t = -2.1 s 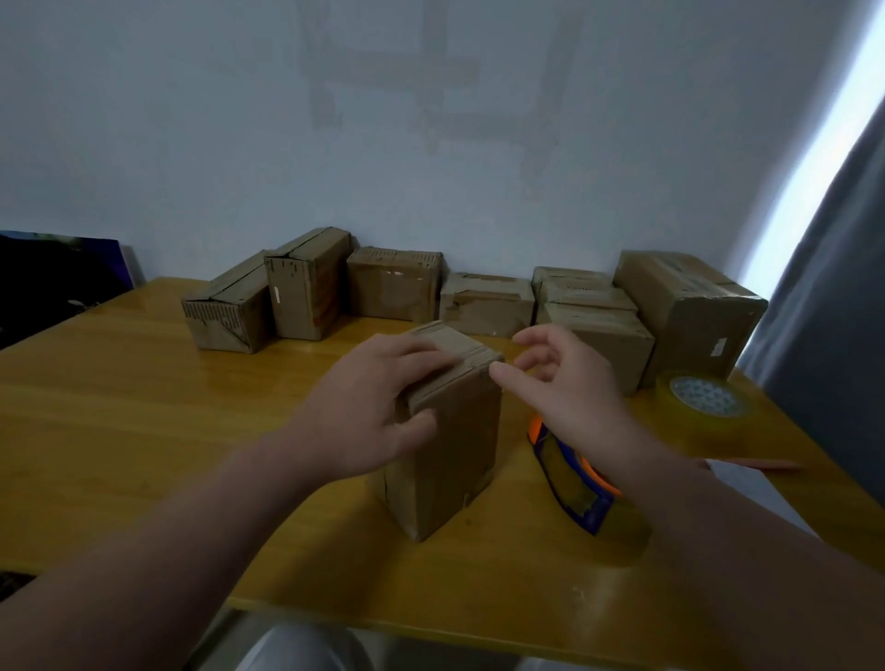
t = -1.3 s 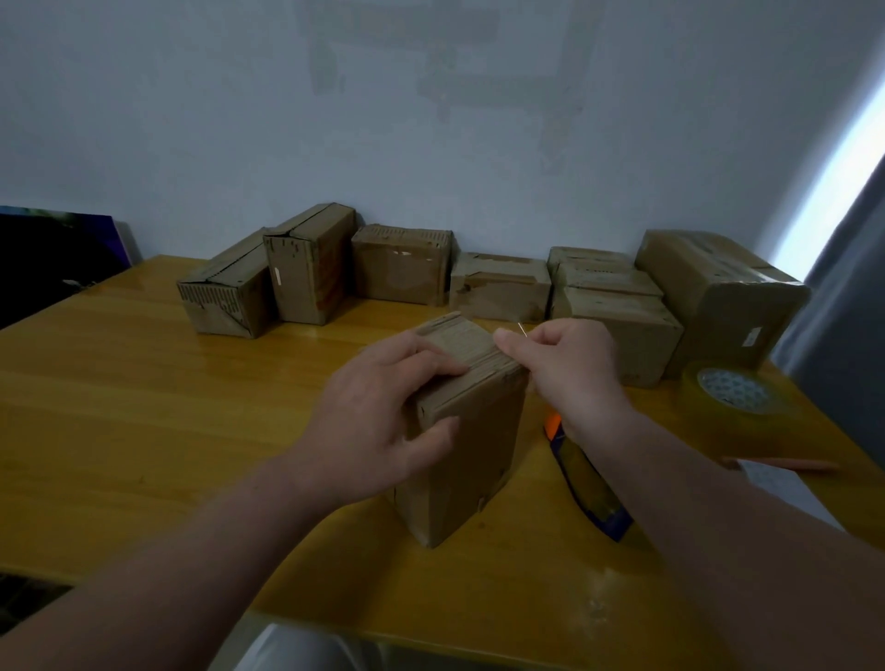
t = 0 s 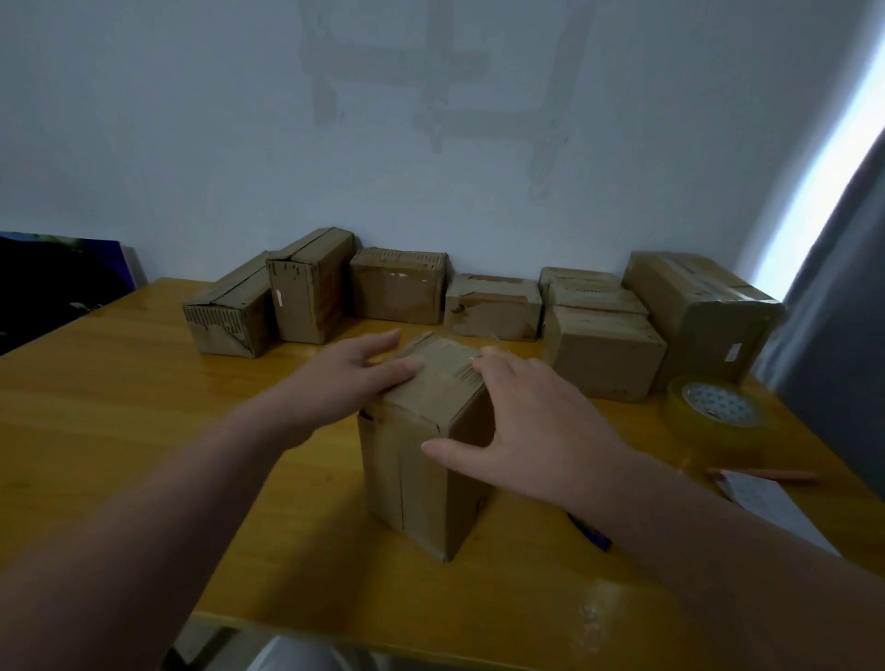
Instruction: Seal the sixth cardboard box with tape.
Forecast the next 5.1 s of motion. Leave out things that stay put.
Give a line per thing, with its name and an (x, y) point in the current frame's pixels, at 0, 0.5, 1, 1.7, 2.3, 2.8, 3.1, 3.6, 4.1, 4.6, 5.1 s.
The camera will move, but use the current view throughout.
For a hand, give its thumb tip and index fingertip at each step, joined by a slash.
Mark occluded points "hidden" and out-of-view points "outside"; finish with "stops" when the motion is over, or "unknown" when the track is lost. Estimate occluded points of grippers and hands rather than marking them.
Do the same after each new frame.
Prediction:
plain brown cardboard box: (426, 445) (427, 446) (449, 458) (456, 467) (461, 472) (464, 478) (463, 482) (461, 487) (464, 481) (455, 466) (433, 444)
left hand: (425, 359)/(412, 322) (429, 359)/(437, 323) (412, 355)/(409, 340) (416, 337)/(406, 366) (423, 298)/(475, 344) (463, 391)/(481, 350) (482, 448)/(474, 356) (482, 455)/(480, 363) (469, 475)/(458, 359) (455, 481)/(475, 351) (436, 440)/(379, 355)
right hand: (414, 443)/(459, 347) (430, 444)/(457, 345) (476, 465)/(452, 362) (466, 478)/(450, 373) (483, 467)/(451, 375) (481, 475)/(476, 365) (482, 478)/(479, 362) (485, 487)/(486, 341) (484, 496)/(490, 349) (475, 510)/(479, 326) (445, 538)/(417, 345)

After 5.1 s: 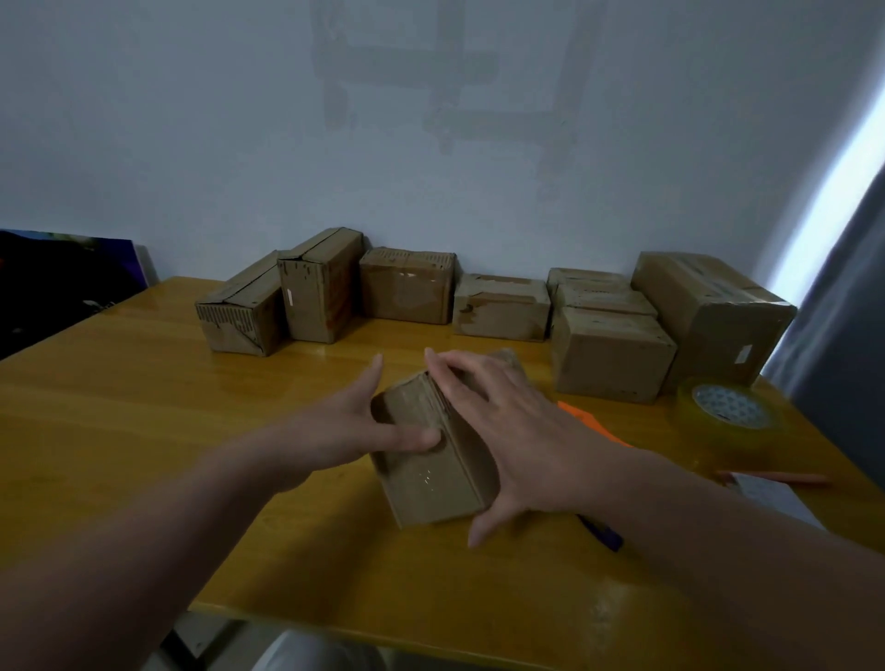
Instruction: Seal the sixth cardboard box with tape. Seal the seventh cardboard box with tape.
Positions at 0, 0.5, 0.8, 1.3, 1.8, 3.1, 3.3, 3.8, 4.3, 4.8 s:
plain brown cardboard box: (445, 443) (435, 412) (436, 389) (486, 310) (498, 316) (504, 311) stops
cardboard box with red-and-white label: (408, 285) (408, 285) (408, 285) (408, 285) (408, 285) (395, 296) (392, 312) (383, 376) (443, 457) (460, 464)
left hand: (451, 439)/(392, 355) (392, 458)/(383, 320) (376, 409)/(364, 315) (381, 333)/(373, 293) (381, 330)/(374, 298) (364, 373)/(358, 349) (363, 365)/(348, 339) (353, 318)/(349, 297) (415, 419)/(432, 393) (446, 440)/(441, 415)
right hand: (458, 536)/(432, 345) (469, 410)/(452, 317) (454, 412)/(430, 327) (498, 339)/(482, 273) (525, 329)/(497, 276) (389, 301)/(420, 267) (384, 316)/(416, 279) (394, 392)/(417, 327) (455, 486)/(444, 385) (469, 485)/(470, 414)

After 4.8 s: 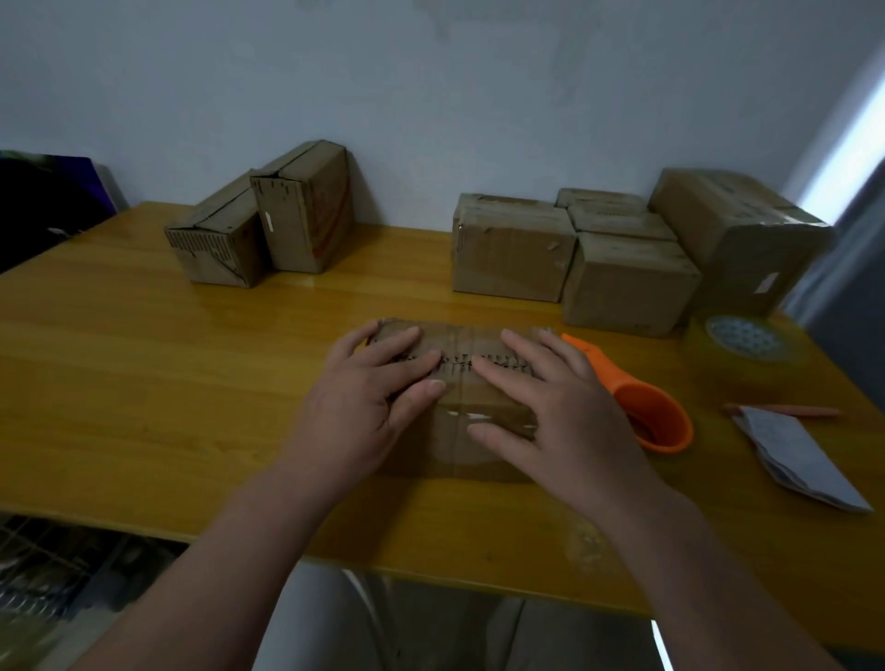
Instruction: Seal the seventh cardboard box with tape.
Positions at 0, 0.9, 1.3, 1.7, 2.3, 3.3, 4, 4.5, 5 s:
orange and blue tape dispenser: (629, 401) (609, 384) (587, 246) (503, 297) (502, 298) (525, 322) stops
left hand: (440, 377)/(436, 349) (432, 374)/(436, 343) (421, 363)/(438, 344) (413, 355)/(427, 340) (389, 303)/(398, 302) (341, 344)/(345, 367) (332, 335)/(346, 328) (417, 384)/(387, 325) (398, 380)/(396, 386)
right hand: (466, 423)/(468, 348) (617, 397)/(612, 348) (576, 286)/(621, 174) (529, 298)/(498, 215) (524, 305)/(488, 217) (517, 303)/(460, 254) (507, 304)/(453, 258) (498, 303)/(449, 258) (497, 304)/(449, 257)

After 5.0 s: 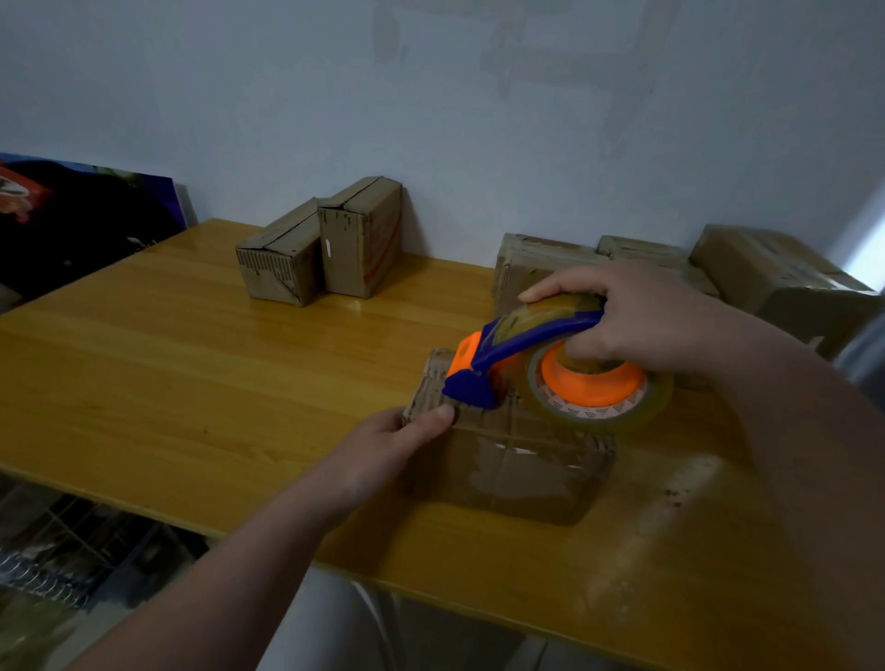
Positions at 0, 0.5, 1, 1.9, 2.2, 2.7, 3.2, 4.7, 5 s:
cardboard box with red-and-white label: (505, 444) (499, 441) (505, 441) (514, 434) (524, 436) (460, 418) (443, 409) (456, 398) (457, 401)
orange and blue tape dispenser: (567, 360) (557, 359) (560, 359) (672, 401) (668, 415) (573, 398) (553, 394) (610, 440) (648, 476)
left hand: (450, 410)/(448, 415) (480, 390)/(458, 323) (489, 408)/(481, 347) (496, 422)/(469, 333) (562, 449)/(512, 349) (503, 416)/(457, 323) (505, 420)/(479, 335) (509, 431)/(524, 345) (509, 432)/(523, 347)
right hand: (553, 347)/(511, 301) (540, 346)/(508, 289) (544, 341)/(513, 284) (667, 398)/(637, 332) (675, 417)/(647, 345) (582, 402)/(571, 338) (564, 394)/(556, 328) (608, 460)/(614, 386) (647, 490)/(641, 417)

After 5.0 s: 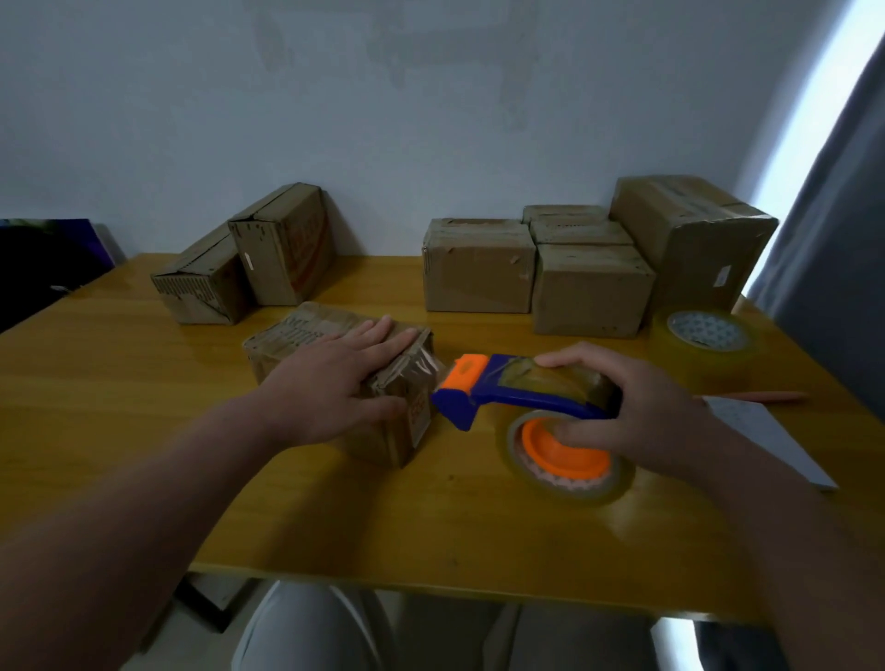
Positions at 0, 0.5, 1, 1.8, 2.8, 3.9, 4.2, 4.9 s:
cardboard box with red-and-white label: (346, 383) (339, 382) (338, 383) (394, 372) (403, 368) (394, 366) stops
orange and blue tape dispenser: (543, 422) (505, 397) (508, 410) (535, 386) (539, 364) (529, 355) (537, 365) (522, 395)
left hand: (407, 404)/(421, 321) (403, 405)/(419, 320) (401, 403)/(418, 319) (435, 358)/(435, 312) (403, 389)/(434, 325) (316, 325)/(320, 331) (321, 339)/(314, 358) (335, 357)/(343, 382)
right hand: (546, 436)/(529, 367) (497, 395)/(471, 342) (503, 392)/(489, 372) (508, 375)/(547, 350) (533, 370)/(555, 314) (530, 371)/(488, 272) (540, 376)/(489, 292) (533, 419)/(498, 328)

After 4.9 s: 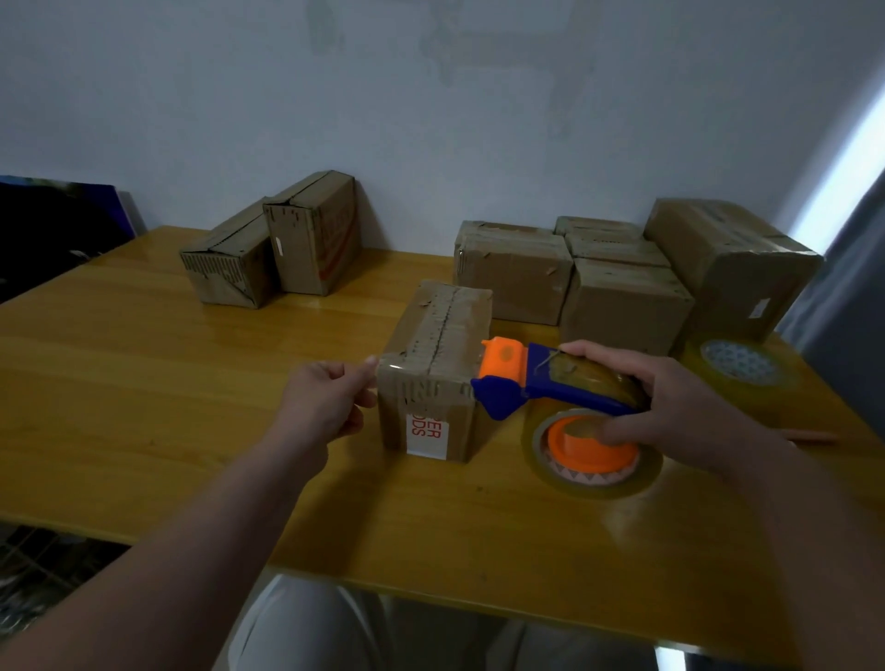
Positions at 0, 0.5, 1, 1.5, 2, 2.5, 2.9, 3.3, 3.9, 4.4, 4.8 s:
orange and blue tape dispenser: (573, 415) (571, 418) (566, 422) (544, 424) (547, 425) (575, 445) (558, 452) (563, 455) (568, 437) (600, 416) (591, 404)
left hand: (375, 356)/(381, 382) (347, 363)/(366, 363) (392, 404)/(413, 354) (438, 413)/(465, 323) (442, 393)/(472, 322) (441, 385)/(465, 323) (438, 383)/(464, 324) (440, 383)/(466, 324) (436, 381)/(466, 321) (436, 381)/(467, 326) (421, 318)/(439, 310)
right hand: (579, 440)/(554, 344) (576, 441)/(554, 347) (571, 445)/(553, 348) (548, 446)/(537, 351) (557, 451)/(539, 350) (580, 457)/(546, 370) (563, 451)/(525, 380) (570, 441)/(531, 399) (564, 415)/(552, 411) (560, 384)/(577, 348) (596, 420)/(574, 353)

